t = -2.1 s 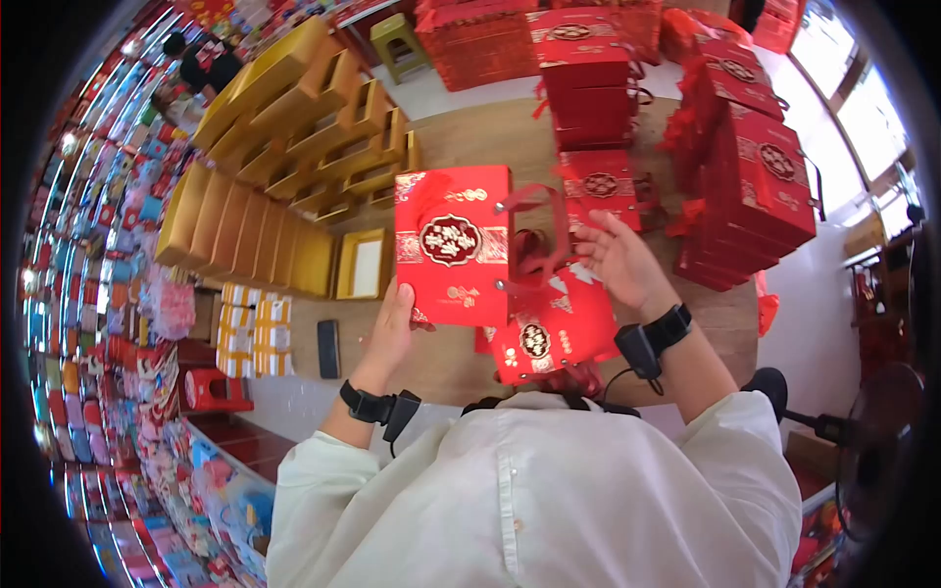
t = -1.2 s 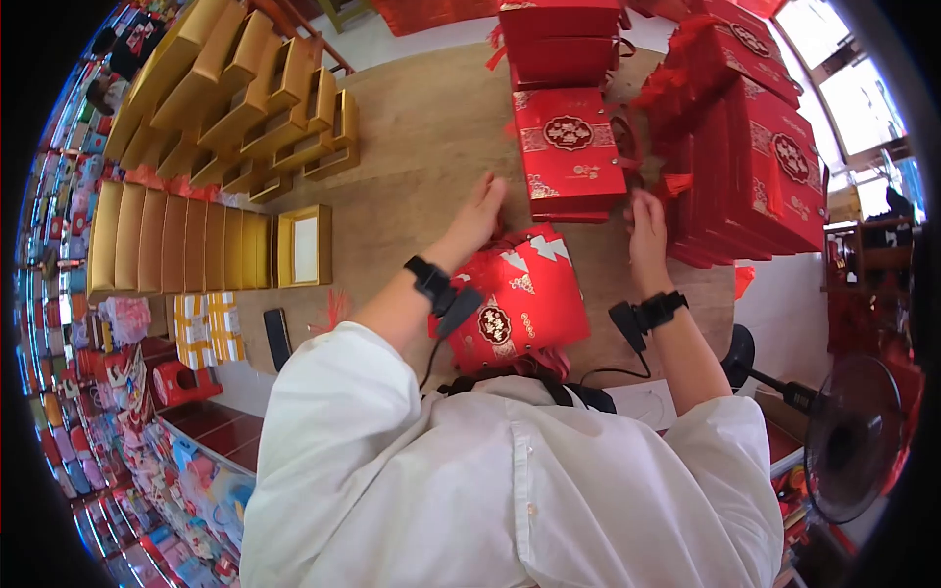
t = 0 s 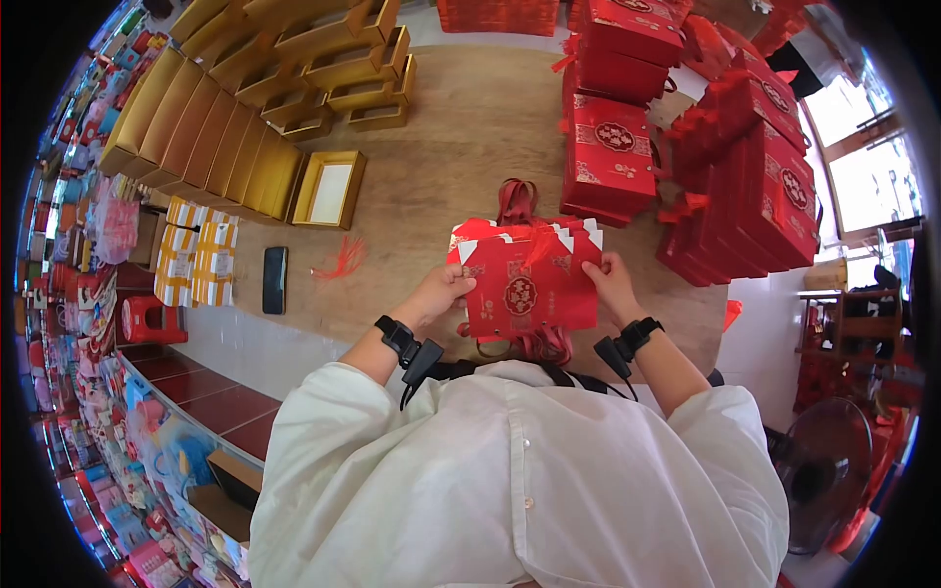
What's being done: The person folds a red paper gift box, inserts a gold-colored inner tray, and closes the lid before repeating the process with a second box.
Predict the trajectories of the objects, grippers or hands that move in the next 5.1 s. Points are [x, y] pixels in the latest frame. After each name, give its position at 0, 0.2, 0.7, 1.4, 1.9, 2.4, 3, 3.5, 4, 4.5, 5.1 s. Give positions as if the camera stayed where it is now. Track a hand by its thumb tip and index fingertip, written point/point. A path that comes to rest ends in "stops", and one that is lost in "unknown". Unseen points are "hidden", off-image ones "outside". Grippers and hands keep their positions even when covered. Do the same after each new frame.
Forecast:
red gift box with ribbon handles: [526, 284] [526, 278] [523, 286] [471, 282] [480, 254] [503, 239] [535, 255] [536, 273] [533, 278] [535, 258] [536, 262]
left hand: [474, 281]/[481, 281] [472, 276]/[474, 268] [475, 287]/[484, 279] [417, 280]/[425, 271] [435, 277]/[442, 261] [456, 251]/[449, 220] [483, 245]/[467, 208] [495, 280]/[489, 254] [491, 261]/[501, 264] [500, 270]/[505, 242] [503, 273]/[491, 226]
right hand: [583, 267]/[592, 259] [580, 263]/[579, 251] [609, 240]/[572, 241] [559, 313]/[553, 289] [556, 213]/[560, 200] [585, 227]/[574, 196] [586, 266]/[586, 230] [585, 280]/[594, 255] [593, 273]/[587, 263] [580, 284]/[571, 253] [606, 253]/[595, 229]

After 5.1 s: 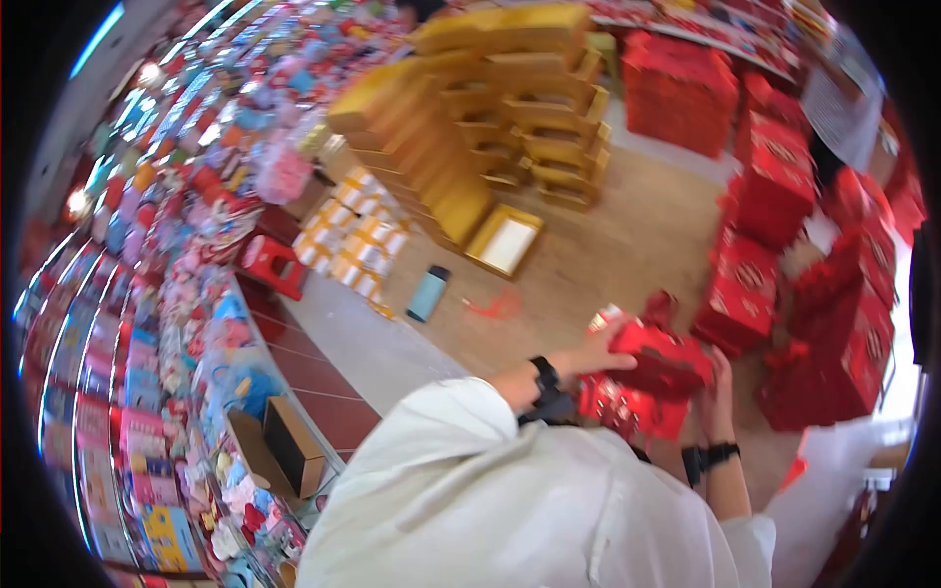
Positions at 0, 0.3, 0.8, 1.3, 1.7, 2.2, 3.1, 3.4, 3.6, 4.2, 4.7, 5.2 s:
red gift box with ribbon handles: [659, 362] [656, 366] [659, 367] [658, 369] [619, 339] [421, 319] [507, 273] [588, 303] [609, 316] [602, 309] stops
gold inner tray: [504, 241] [504, 241] [504, 241] [504, 241] [504, 241] [506, 242] [632, 333] [671, 346] [673, 337] [667, 322] [663, 325] [653, 324]
left hand: [633, 359]/[635, 320] [645, 355]/[641, 331] [633, 350]/[630, 330] [639, 370]/[633, 333] [587, 353]/[583, 309] [383, 328]/[402, 330] [464, 296]/[482, 294] [542, 319]/[544, 301] [566, 337]/[568, 324] [564, 335]/[562, 326] stops
right hand: [714, 371]/[712, 349] [693, 368]/[698, 357] [689, 372]/[697, 360] [679, 383]/[708, 353] [650, 347]/[675, 310] [493, 244]/[485, 234] [655, 302]/[660, 287] [706, 330]/[713, 314] [717, 328]/[726, 310] [715, 312]/[723, 299] [711, 315]/[717, 301] [698, 319]/[702, 298]

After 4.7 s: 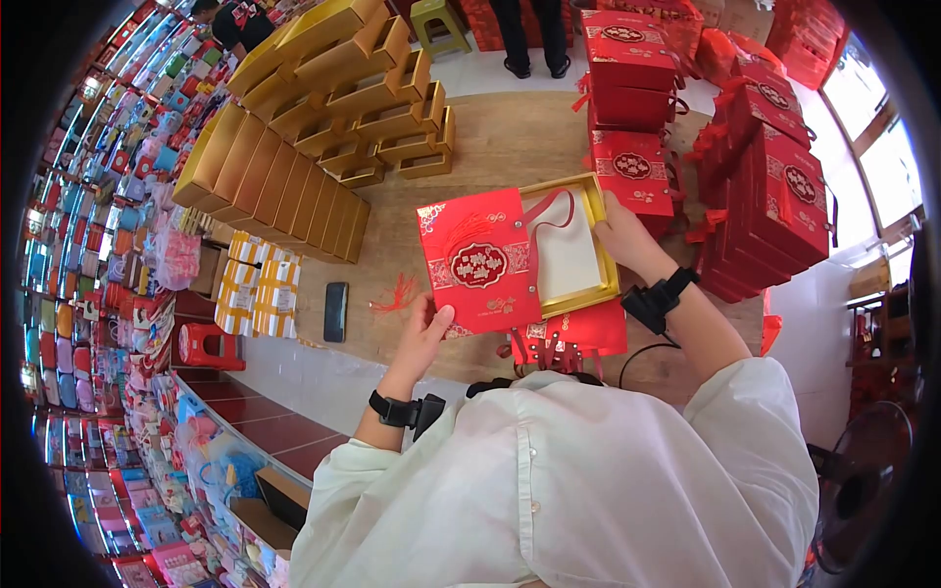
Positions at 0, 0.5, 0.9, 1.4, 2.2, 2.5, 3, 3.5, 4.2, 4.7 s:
red gift box with ribbon handles: [478, 263] [475, 267] [474, 267] [463, 268] [463, 271] [467, 265] [454, 249] [478, 265] [573, 237] [604, 230]
gold inner tray: [560, 248] [550, 252] [542, 251] [532, 249] [533, 255] hidden hidden hidden hidden hidden
left hand: [448, 304]/[448, 296] [448, 310]/[449, 299] [448, 310]/[449, 301] [435, 310]/[440, 293] [437, 315]/[436, 295] [443, 303]/[446, 287] [418, 290]/[441, 281] [430, 297]/[447, 282] [483, 262]/[499, 249] [513, 245]/[528, 238]
right hand: [600, 221]/[601, 205] [586, 230]/[584, 207] [568, 238]/[567, 208] [563, 232]/[562, 229] [548, 227]/[541, 224] [542, 224]/[527, 228] [576, 218]/[568, 222] [558, 232]/[555, 237] [627, 283]/[634, 284] [660, 277]/[673, 293]

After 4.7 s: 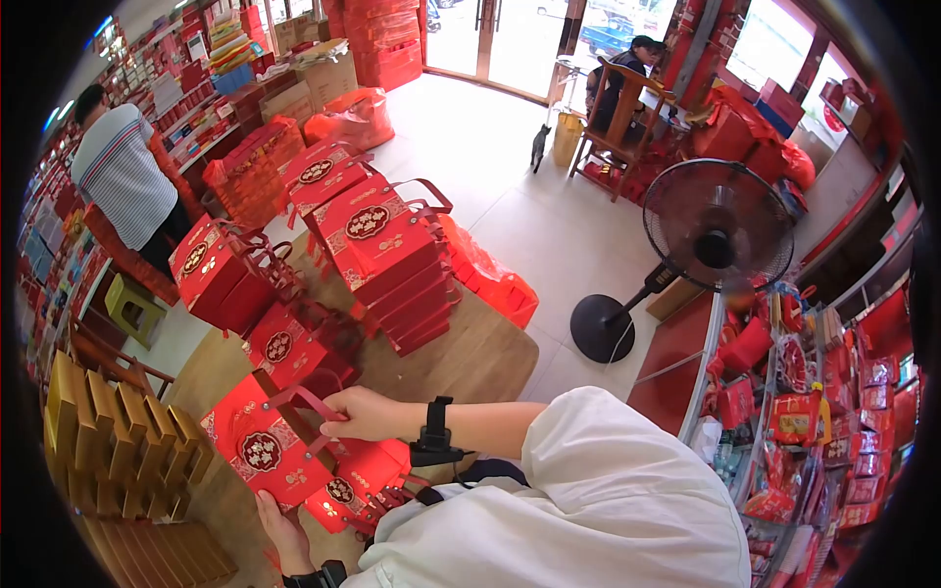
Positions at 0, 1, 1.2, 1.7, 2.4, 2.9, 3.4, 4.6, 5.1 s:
red gift box with ribbon handles: [266, 444] [265, 390] [270, 343] [281, 341] stops
red gift box with ribbon handles: [356, 479] [356, 479] [356, 479] [356, 479] [328, 483] [293, 486] [305, 484] [325, 490] [332, 486]
left hand: [256, 492]/[263, 475] [256, 443]/[252, 426] [252, 391]/[254, 380] [263, 393]/[258, 384] [312, 510]/[311, 503] [281, 513]/[259, 501] [279, 512]/[262, 502] [312, 505]/[302, 491] [322, 508]/[305, 494]
right hand: [324, 429]/[347, 424] [311, 406]/[316, 394] [306, 348]/[313, 343] [323, 336]/[328, 329] [333, 447]/[335, 440] [302, 437]/[296, 425] [330, 462]/[316, 445] [349, 463]/[344, 457] [352, 466]/[336, 450]

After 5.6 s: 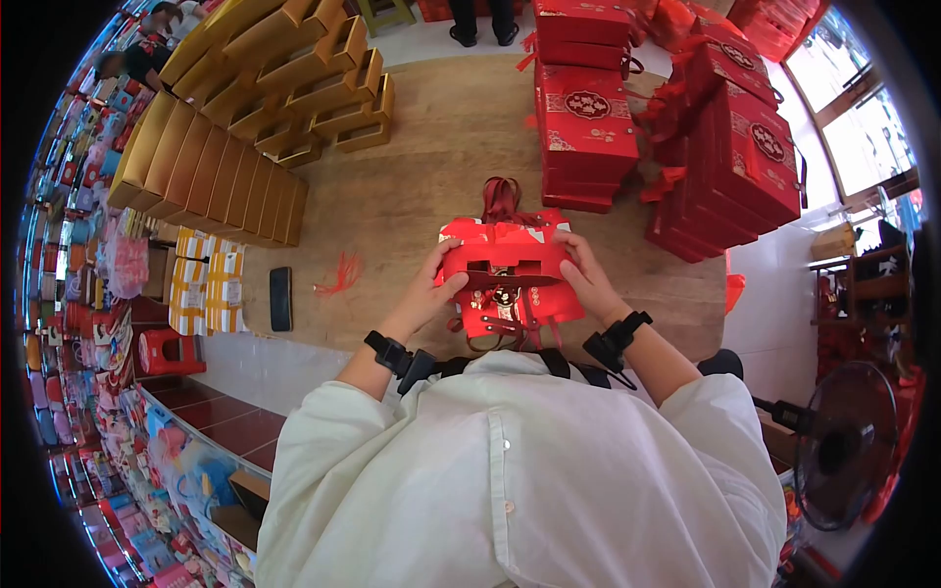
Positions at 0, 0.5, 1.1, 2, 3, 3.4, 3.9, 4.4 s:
red gift box with ribbon handles: [501, 265] [506, 264] [504, 268] [455, 250] [170, 290] [209, 264] [220, 260] [227, 244]
stack of gold trays: [210, 176] [210, 176] [210, 176] [210, 176] [210, 176] [228, 186] [250, 162] [272, 153]
gold inner tray: [140, 150] [140, 150] [140, 150] [140, 150] [140, 150] [157, 160] [175, 140] [194, 132]
left hand: [467, 281]/[459, 242] [472, 265]/[461, 243] [467, 270]/[461, 244] [439, 282]/[414, 236] [185, 313]/[200, 292] [215, 278]/[243, 261] [226, 268]/[258, 251] [233, 254]/[261, 241]
right hand: [554, 265]/[556, 240] [539, 262]/[550, 247] [540, 270]/[545, 248] [489, 257]/[509, 192] [301, 170]/[300, 164] [299, 160]/[300, 173] [314, 181]/[323, 187] [328, 211]/[337, 212]

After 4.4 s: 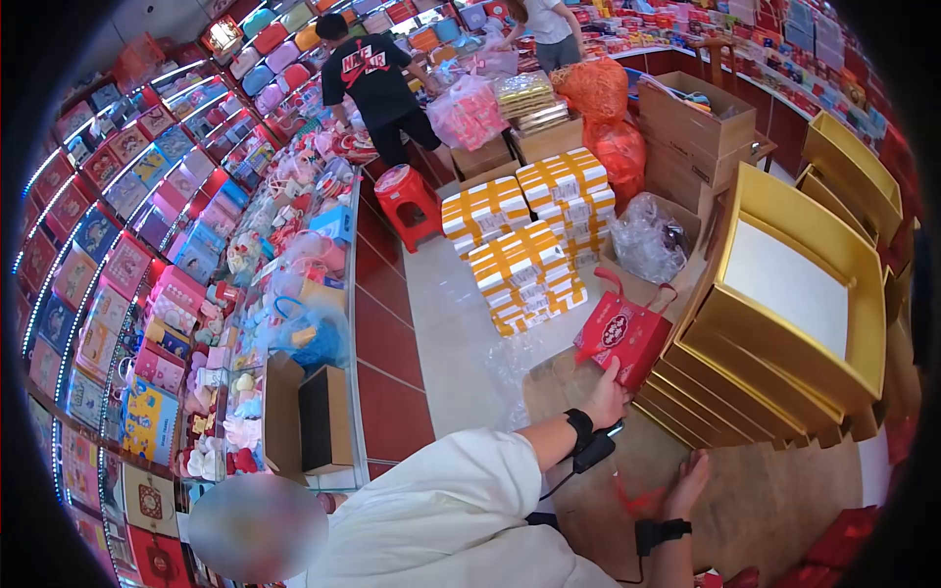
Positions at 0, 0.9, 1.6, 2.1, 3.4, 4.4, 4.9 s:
red gift box with ribbon handles: [623, 340] [606, 365] [646, 353] hidden [644, 566] hidden hidden
stack of gold trays: [750, 353] [746, 351] [751, 367] [729, 397] [767, 392] stops
gold inner tray: [794, 291] [793, 288] [822, 340] [801, 369] hidden hidden hidden
left hand: [616, 355]/[637, 368] [600, 384]/[634, 391] [638, 371]/[663, 376] [670, 359]/[687, 368] outside/[575, 567] unknown
right hand: [706, 459]/[701, 449] [736, 407]/[730, 398] [715, 459]/[711, 449] [679, 486]/[679, 477] unknown

